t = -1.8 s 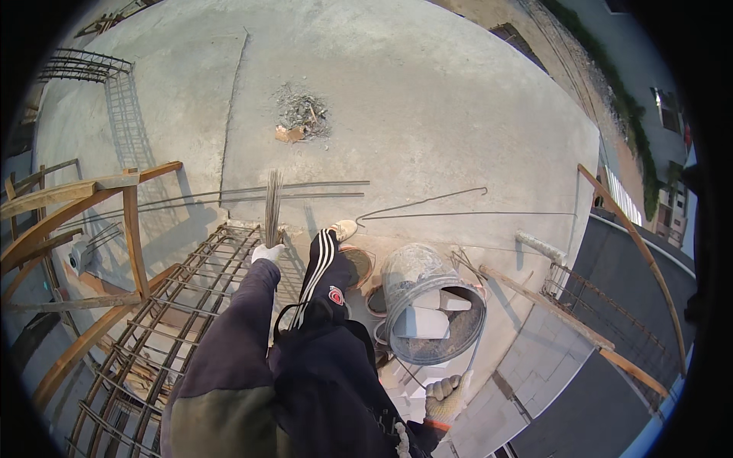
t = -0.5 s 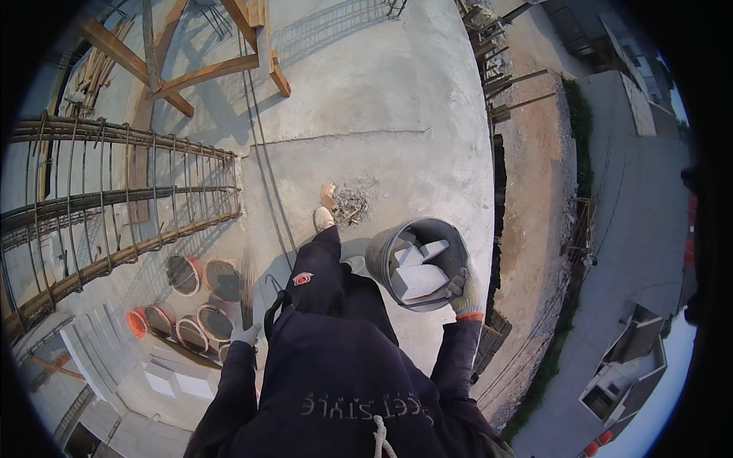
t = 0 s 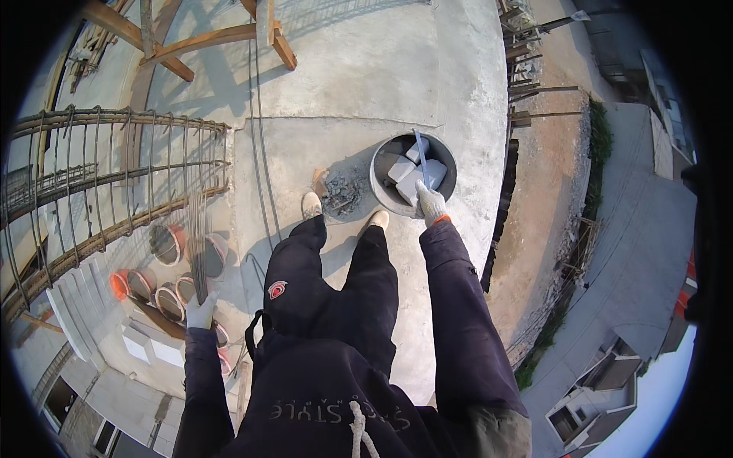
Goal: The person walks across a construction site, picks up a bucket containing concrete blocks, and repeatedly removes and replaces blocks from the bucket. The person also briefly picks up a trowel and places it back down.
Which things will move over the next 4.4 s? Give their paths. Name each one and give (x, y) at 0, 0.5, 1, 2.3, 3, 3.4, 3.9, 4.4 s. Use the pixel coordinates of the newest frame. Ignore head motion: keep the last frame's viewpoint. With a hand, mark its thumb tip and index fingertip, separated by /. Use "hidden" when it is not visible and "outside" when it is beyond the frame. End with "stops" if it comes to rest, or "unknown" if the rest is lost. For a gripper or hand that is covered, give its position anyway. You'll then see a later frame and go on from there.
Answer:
large grey plastic bucket: (412, 175) (419, 157) stops
bundled stick broom: (197, 250) (245, 323) (262, 253) hidden hidden hidden (270, 173) (270, 173)
flat grey concrete block: (417, 150) (414, 134) (414, 134) (417, 128) (438, 141) (349, 133) (320, 123) (335, 128)
thick chipped grey concrete block: (401, 169) (404, 158) (404, 158) (404, 158) (404, 158) (404, 158) (401, 157) (403, 145)
angled grey concrete block: (420, 182) (429, 164) stops
left hand: (214, 296)/(213, 296) (274, 360)/(271, 361) (266, 285)/(262, 291) (337, 157)/(334, 141) (353, 158)/(356, 148) (318, 131)/(324, 125) (310, 124)/(298, 112) (328, 127)/(318, 112)
right hand: (418, 178)/(417, 192) (460, 155)/(466, 160) (387, 265)/(395, 269) (407, 129)/(419, 132) (451, 143)/(457, 145) (372, 146)/(381, 143) (404, 170)/(402, 145) (399, 153)/(413, 132)

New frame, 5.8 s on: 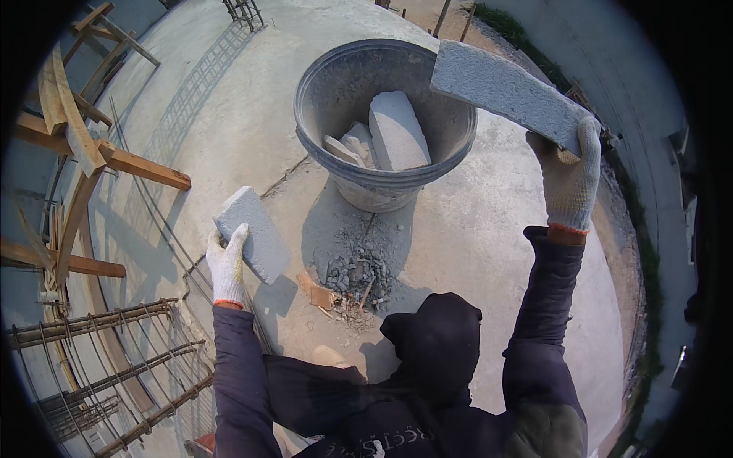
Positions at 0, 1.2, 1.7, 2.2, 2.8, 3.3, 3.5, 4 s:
large grey plastic bucket: (384, 126) (383, 123) (388, 158) (404, 176) (395, 183) (410, 192) (412, 191) (403, 167)
flat grey concrete block: (252, 235) (266, 295) stops
thick chipped grey concrete block: (510, 96) (454, 263) stops
angled grey concrete block: (397, 132) (397, 132) (399, 163) (400, 196) (383, 223) stops
short broken concrete chunk: hidden hidden hidden (346, 161) (346, 161) (356, 160) (362, 161) (375, 121)
left hand: (242, 228)/(231, 225) (304, 85)/(279, 88) (294, 150)/(278, 131) (306, 171)/(286, 143) (298, 194)/(274, 166) (317, 198)/(293, 166) (317, 195)/(294, 163) (311, 168)/(290, 139)
right hand: (580, 131)/(560, 111) (505, 225)/(506, 227) (372, 139)/(357, 122) (417, 181)/(405, 169) (389, 218)/(405, 203) (353, 159)/(359, 135) (358, 161)/(364, 133) (394, 144)/(393, 102)

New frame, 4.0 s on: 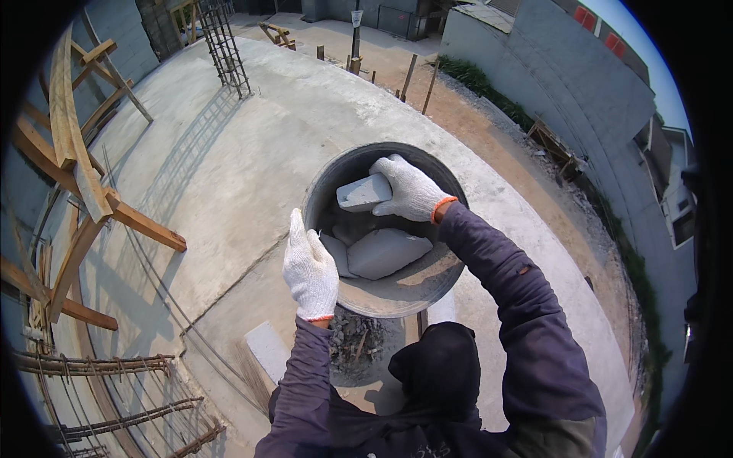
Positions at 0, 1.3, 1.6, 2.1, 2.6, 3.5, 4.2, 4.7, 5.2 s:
large grey plastic bucket: (385, 229) (359, 203) (358, 202) (355, 201) (352, 201) stops
flat grey concrete block: (269, 350) (269, 350) (269, 350) (269, 350) (269, 350) (275, 354) (287, 342) (294, 346) (287, 347)
thick chipped grey concrete block: (441, 310) (441, 310) (441, 310) (441, 310) (441, 310) (441, 310) (436, 297) (468, 186) (340, 200)
angled grey concrete block: (387, 253) (387, 253) (348, 206) (349, 168) (371, 228) (498, 330) (478, 338) stops
short broken concrete chunk: (364, 192) (380, 204) (385, 208) stops
left hand: (312, 234)/(294, 208) (290, 214)/(272, 196) (288, 216)/(270, 198) (285, 211)/(269, 196) (283, 207)/(266, 195) (270, 352)/(246, 349) (285, 350)/(262, 329) (299, 351)/(276, 335) (292, 351)/(273, 345)
right hand: (378, 209)/(375, 173) (392, 201)/(384, 194) (363, 239)/(340, 232) (356, 168)/(363, 149) (398, 229)/(373, 202) (524, 303)/(514, 304) (422, 327)/(452, 297) (510, 179)/(478, 172) (418, 136)/(397, 140)

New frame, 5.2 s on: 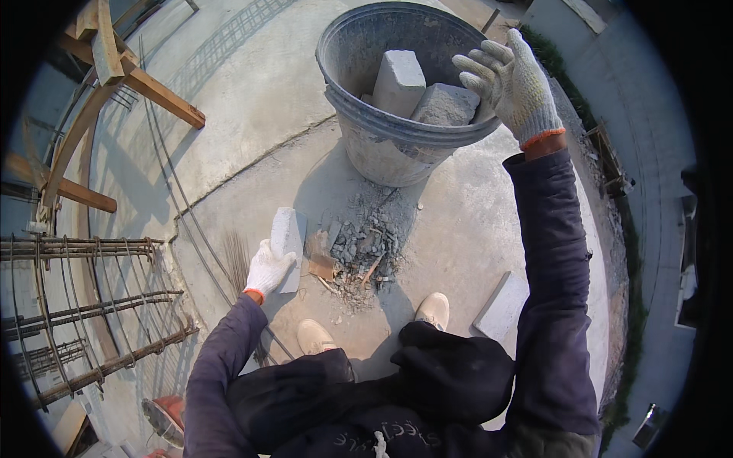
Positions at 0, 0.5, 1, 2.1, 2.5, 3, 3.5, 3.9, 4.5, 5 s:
large grey plastic bucket: (405, 94) (402, 96) (426, 97) (434, 86) stops
flat grey concrete block: (286, 248) (280, 243) (281, 244) (278, 269) (285, 267) (313, 258) (318, 256) (330, 250) (337, 257) (337, 255)
thick chipped grey concrete block: (399, 85) (392, 77) (394, 68) (410, 63) (417, 60) stops
angled grey concrete block: (502, 307) (502, 307) (502, 307) (496, 300) (463, 210) (394, 219) (364, 231) (372, 234) (377, 247) (384, 240)
short broken concrete chunk: (446, 106) (447, 95) (454, 85) (456, 79) stops
pile of concrete rubble and scraps: (363, 252) (363, 252) (363, 252) (363, 252) (363, 252) (362, 248) (360, 254) (369, 256) (379, 257) (381, 252)
flat brown wood scrap: (321, 256) (321, 256) (321, 256) (321, 256) (321, 256) (327, 243) hidden hidden hidden hidden
left hand: (292, 256)/(273, 245) (283, 250)/(262, 245) (286, 252)/(262, 245) (276, 273)/(264, 271) (296, 279)/(273, 276) (331, 268)/(305, 266) (338, 265)/(316, 258) (355, 266)/(318, 248) (366, 267)/(327, 253) (366, 263)/(336, 246)
right hand: (514, 39)/(482, 44) (486, 85)/(484, 87) (525, 71)/(504, 71) (497, 313)/(513, 311) (465, 234)/(487, 210) (402, 251)/(421, 219) (378, 261)/(398, 229) (385, 264)/(399, 241) (395, 267)/(401, 249) (398, 264)/(406, 238)

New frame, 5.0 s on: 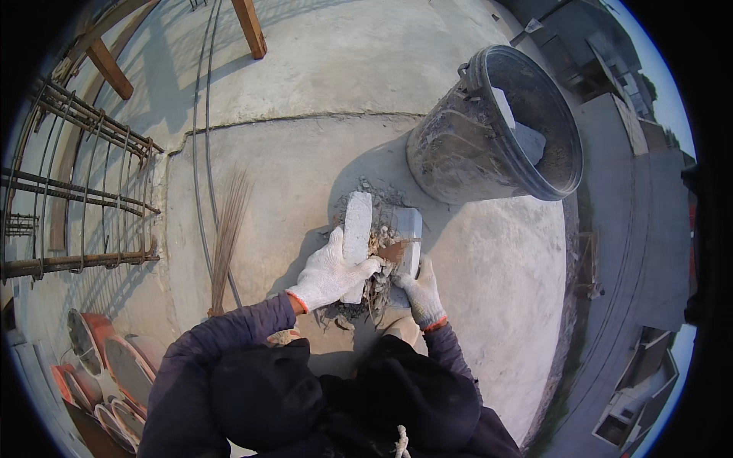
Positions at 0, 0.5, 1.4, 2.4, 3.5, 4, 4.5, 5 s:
flat grey concrete block: (356, 245) (344, 247) (330, 217) (515, 46) (306, 228) (314, 239) (313, 254) (292, 257)
angled grey concrete block: (404, 250) (394, 250) (404, 217) (599, 117) (398, 211) (363, 204) (348, 188) (390, 220)
pile of concrete rubble and scraps: (379, 259) (371, 257) (360, 239) (358, 253) (358, 253) (352, 265) (355, 262) (356, 269)
flat brown wood scrap: hidden hidden hidden hidden (333, 243) (340, 242) (338, 252) (334, 259)
left hand: (375, 264)/(347, 235) (363, 265)/(340, 235) (357, 239)/(325, 205) (539, 40)/(501, 43) (315, 251)/(292, 229) (328, 260)/(305, 243) (323, 272)/(302, 255) (295, 273)/(279, 253)
right hand: (396, 277)/(409, 256) (390, 277)/(406, 254) (391, 249)/(406, 223) (588, 129)/(611, 126) (412, 253)/(429, 226) (398, 237)/(395, 207) (376, 216)/(370, 187) (411, 253)/(418, 223)

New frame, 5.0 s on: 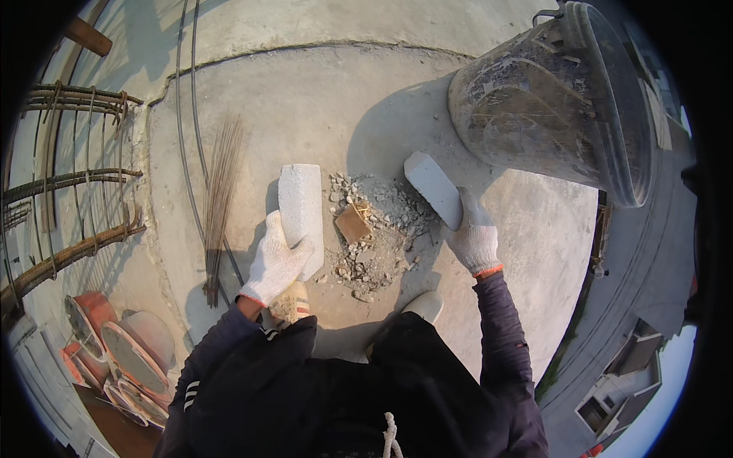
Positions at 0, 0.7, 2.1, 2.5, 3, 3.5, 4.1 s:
flat grey concrete block: (301, 220) (260, 215) (261, 225) (293, 194) (342, 190) (343, 193) (342, 203)
angled grey concrete block: (434, 190) (362, 335) (405, 258) (478, 245) (423, 197) (409, 206) (404, 216)
pile of concrete rubble and scraps: (378, 232) (379, 232) (374, 197) (376, 205) stops
flat brown wood scrap: (353, 223) (353, 223) (353, 223) (353, 223) (382, 180) (368, 162) (368, 168)
left hand: (305, 240)/(285, 214) (259, 235)/(243, 211) (266, 243)/(248, 221) (308, 213)/(279, 177) (356, 212)/(338, 172) (358, 216)/(348, 174) (360, 228)/(352, 185)
right hand: (445, 221)/(458, 186) (389, 346)/(372, 319) (422, 294)/(438, 253) (454, 265)/(489, 261) (393, 225)/(435, 217) (392, 229)/(420, 215) (393, 240)/(407, 225)

